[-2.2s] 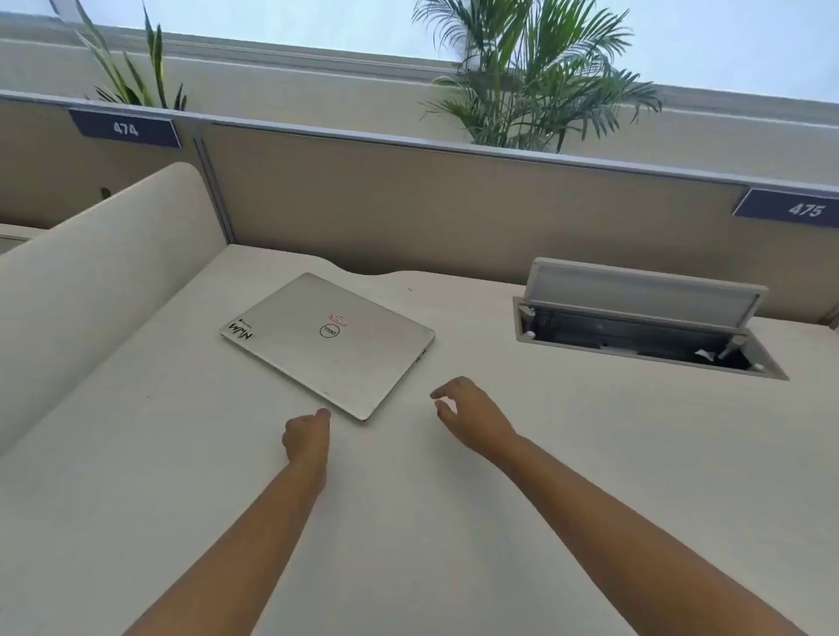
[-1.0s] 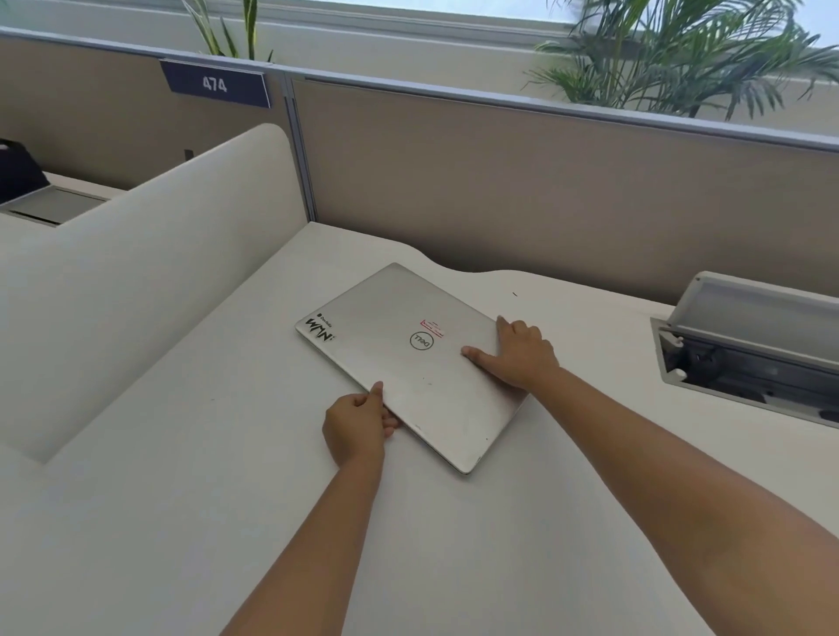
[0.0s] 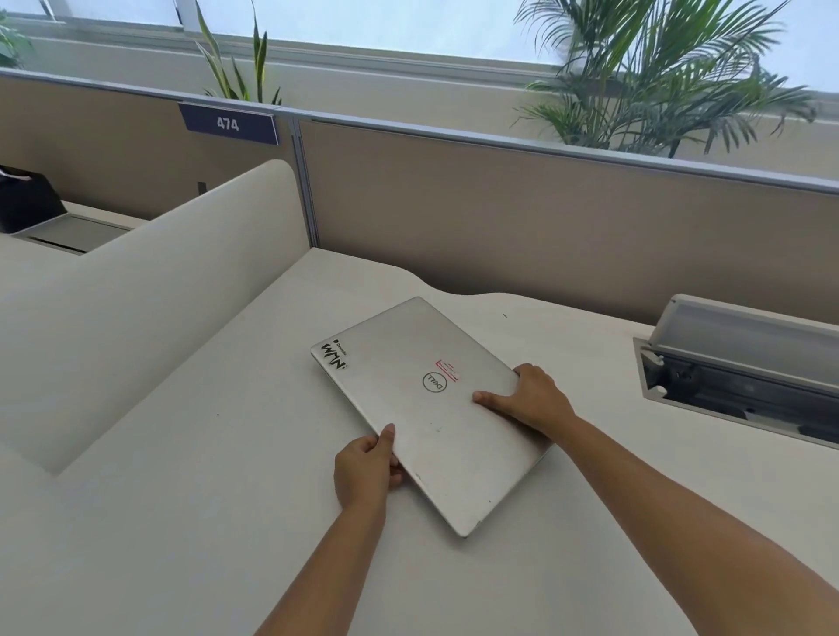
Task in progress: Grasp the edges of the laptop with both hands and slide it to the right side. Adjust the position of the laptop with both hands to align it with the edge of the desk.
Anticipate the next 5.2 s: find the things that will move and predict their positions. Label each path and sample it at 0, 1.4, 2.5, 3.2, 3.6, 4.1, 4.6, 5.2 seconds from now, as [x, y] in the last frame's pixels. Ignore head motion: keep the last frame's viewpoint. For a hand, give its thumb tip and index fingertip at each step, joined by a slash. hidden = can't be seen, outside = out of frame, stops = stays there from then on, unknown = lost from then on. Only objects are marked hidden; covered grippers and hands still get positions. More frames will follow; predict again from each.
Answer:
silver Dell laptop: [433, 401] outside outside outside outside outside outside outside
left hand: [391, 425]/[395, 457] outside outside outside [516, 602]/[490, 582] [469, 531]/[442, 523] [473, 544]/[469, 550] [460, 534]/[464, 560]
right hand: [471, 394]/[509, 382] outside/[734, 597] outside/[707, 605] outside/[713, 593] outside outside outside outside

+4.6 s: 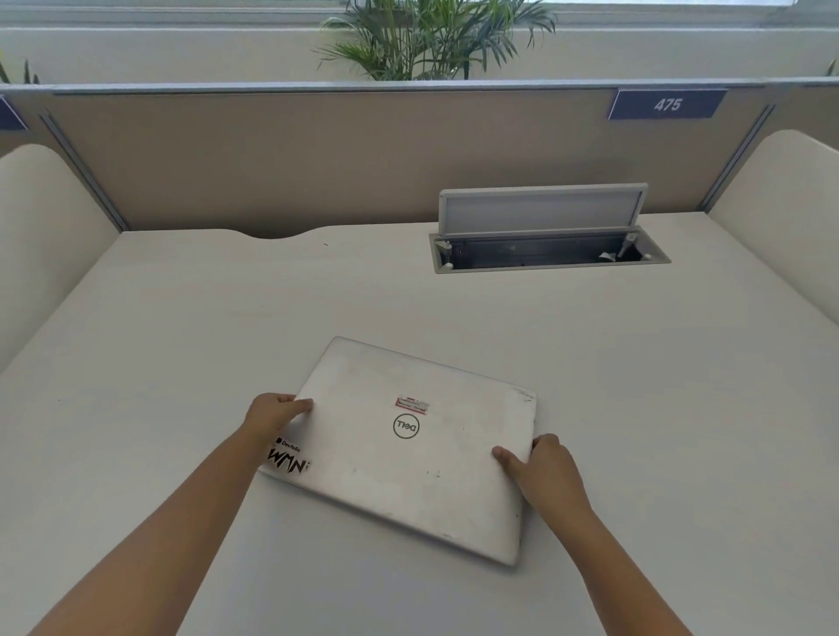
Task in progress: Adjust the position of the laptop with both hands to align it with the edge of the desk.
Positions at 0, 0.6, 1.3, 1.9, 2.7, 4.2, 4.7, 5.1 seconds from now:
silver Dell laptop: [405, 441] [400, 442] [375, 412] [370, 393] stops
left hand: [312, 404]/[309, 408] [300, 402]/[306, 416] [259, 411]/[265, 427] [256, 399]/[258, 418] stops
right hand: [495, 446]/[533, 454] [493, 427]/[526, 442] [462, 370]/[479, 385] [449, 350]/[469, 364] [450, 353]/[470, 366] stops

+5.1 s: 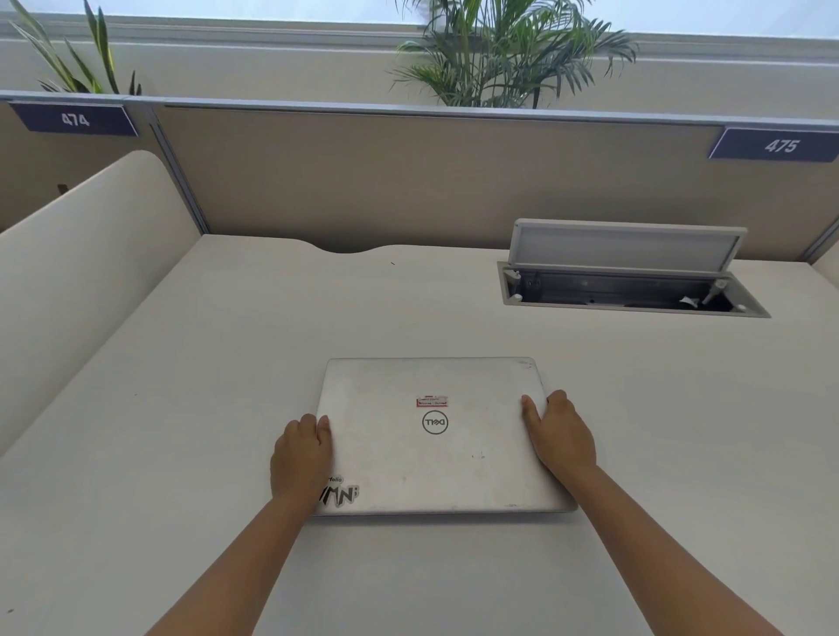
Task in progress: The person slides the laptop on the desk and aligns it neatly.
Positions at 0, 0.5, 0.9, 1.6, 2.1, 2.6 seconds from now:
left hand: [318, 418]/[313, 438] [320, 417]/[315, 440] [322, 419]/[317, 440] [322, 421]/[315, 443] [404, 478]/[394, 458] [410, 489]/[394, 463]
right hand: [528, 398]/[549, 413] [530, 398]/[550, 416] [535, 400]/[555, 418] [540, 397]/[557, 414] [495, 436]/[499, 423] [488, 468]/[491, 441]

